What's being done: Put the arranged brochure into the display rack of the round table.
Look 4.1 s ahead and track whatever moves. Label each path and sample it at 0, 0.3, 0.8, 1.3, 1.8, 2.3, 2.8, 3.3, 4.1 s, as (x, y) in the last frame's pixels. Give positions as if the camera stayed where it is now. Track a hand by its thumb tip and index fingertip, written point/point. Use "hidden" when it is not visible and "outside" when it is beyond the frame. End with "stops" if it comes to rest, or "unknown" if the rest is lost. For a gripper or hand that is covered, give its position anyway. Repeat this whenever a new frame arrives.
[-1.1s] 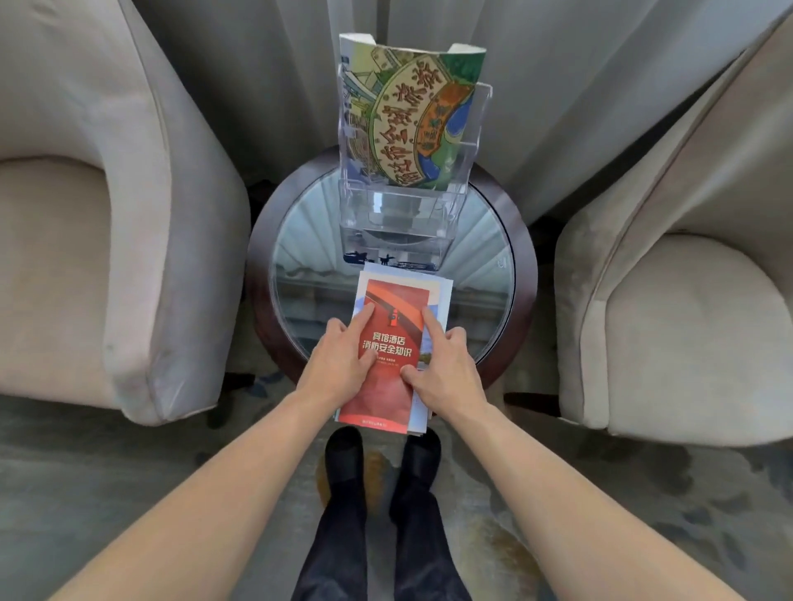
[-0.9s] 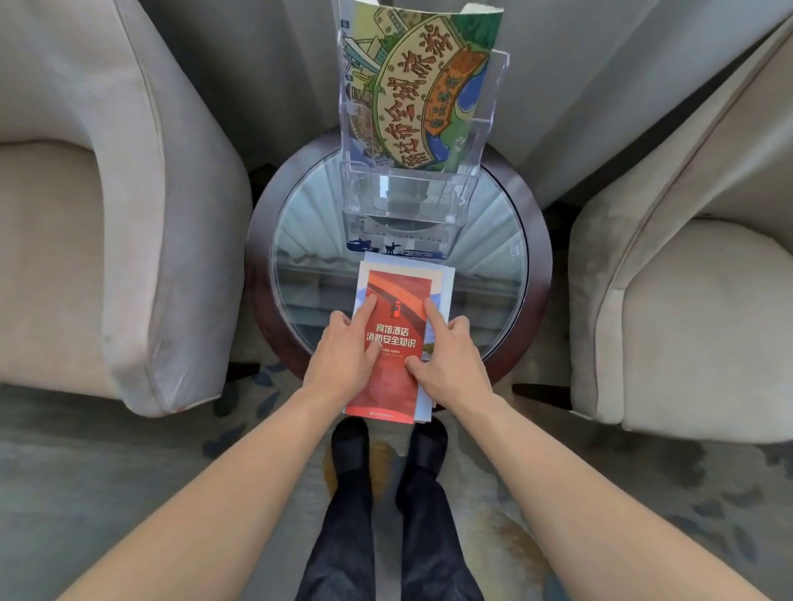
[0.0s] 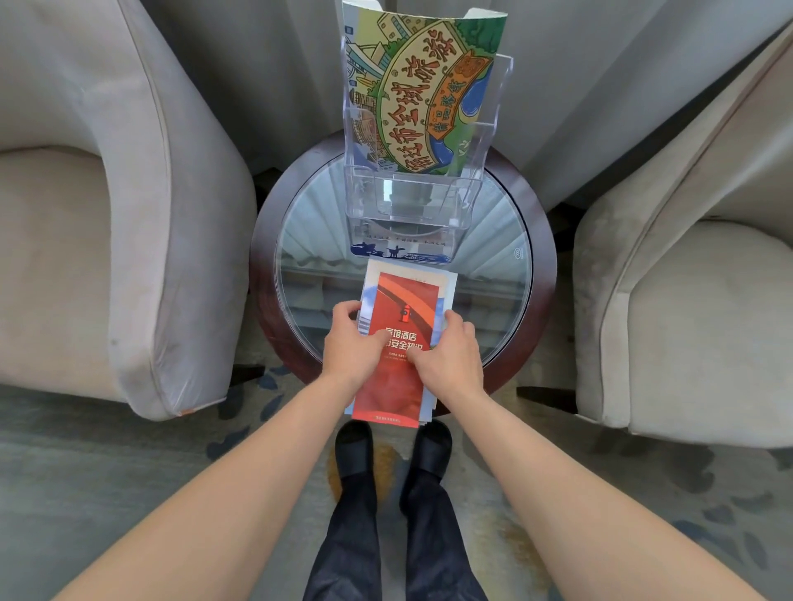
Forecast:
red-covered brochure stack: (398, 346) (403, 336) (405, 277) (404, 260) (438, 90) (439, 29) (426, 89) stops
left hand: (387, 331)/(366, 309) (385, 333)/(392, 319) (372, 289)/(380, 281) (374, 280)/(368, 262) (386, 137)/(363, 114) (387, 89)/(370, 66) (387, 138)/(370, 119) (387, 143)/(361, 111) (379, 325)/(359, 300)
right hand: (407, 346)/(438, 321) (412, 334)/(444, 316) (425, 293)/(436, 282) (429, 279)/(444, 273) (456, 134)/(482, 131) (467, 101)/(480, 95) (455, 145)/(469, 145) (457, 160)/(489, 126) (434, 328)/(447, 311)

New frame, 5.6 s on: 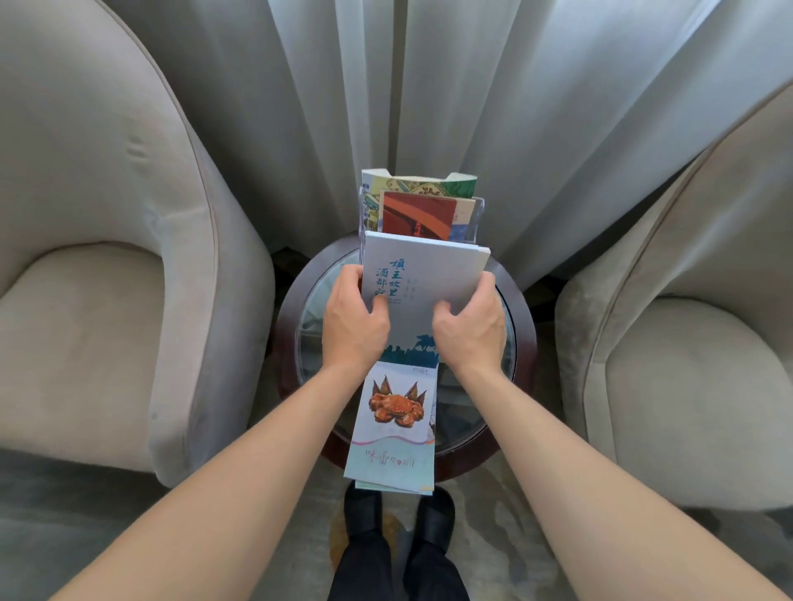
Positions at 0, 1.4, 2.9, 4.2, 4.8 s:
light blue skyline brochure stack: (416, 297) (416, 278) stops
crab-picture brochure stack: (395, 421) (395, 421) (404, 348) (418, 254) (416, 286)
left hand: (387, 287)/(374, 279) (379, 299)/(366, 285) (370, 343)/(374, 329) (383, 256)/(376, 246) (385, 287)/(379, 273)
right hand: (440, 297)/(462, 283) (441, 299)/(472, 278) (417, 355)/(428, 349) (446, 264)/(455, 251) (438, 292)/(449, 281)

